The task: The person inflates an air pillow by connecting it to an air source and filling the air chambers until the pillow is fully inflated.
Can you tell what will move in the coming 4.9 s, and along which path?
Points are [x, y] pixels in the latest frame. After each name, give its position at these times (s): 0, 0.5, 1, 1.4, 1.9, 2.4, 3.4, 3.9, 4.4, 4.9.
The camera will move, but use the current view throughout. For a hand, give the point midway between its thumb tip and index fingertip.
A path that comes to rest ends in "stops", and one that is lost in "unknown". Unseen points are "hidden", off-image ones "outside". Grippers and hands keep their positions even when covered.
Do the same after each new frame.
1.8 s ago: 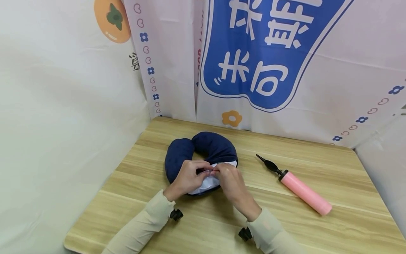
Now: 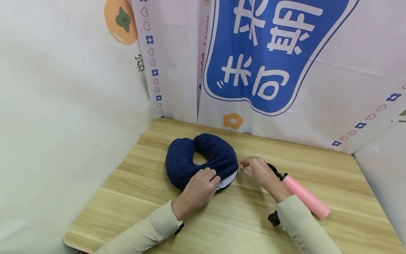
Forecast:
navy blue U-shaped neck pillow: [202, 163] [203, 164] [213, 159] [214, 158] [213, 158] [214, 155] [216, 152] [218, 152] [217, 153] [212, 153]
left hand: [211, 181] [211, 187] [189, 165] [195, 182] [204, 192] [207, 181] [200, 174] [198, 174] [199, 172] [195, 174]
right hand: [234, 167] [234, 170] [222, 186] [210, 187] [206, 188] [210, 178] [214, 173] [215, 171] [214, 173] [218, 170]

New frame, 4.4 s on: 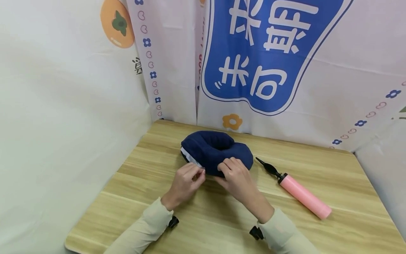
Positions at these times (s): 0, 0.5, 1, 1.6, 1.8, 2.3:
navy blue U-shaped neck pillow: [216, 154] [210, 154] [208, 153] [206, 155] [208, 155] hidden
left hand: [197, 174] [194, 175] [196, 175] [186, 173] [192, 174] unknown
right hand: [212, 175] [217, 172] [214, 173] [214, 172] [204, 172] unknown

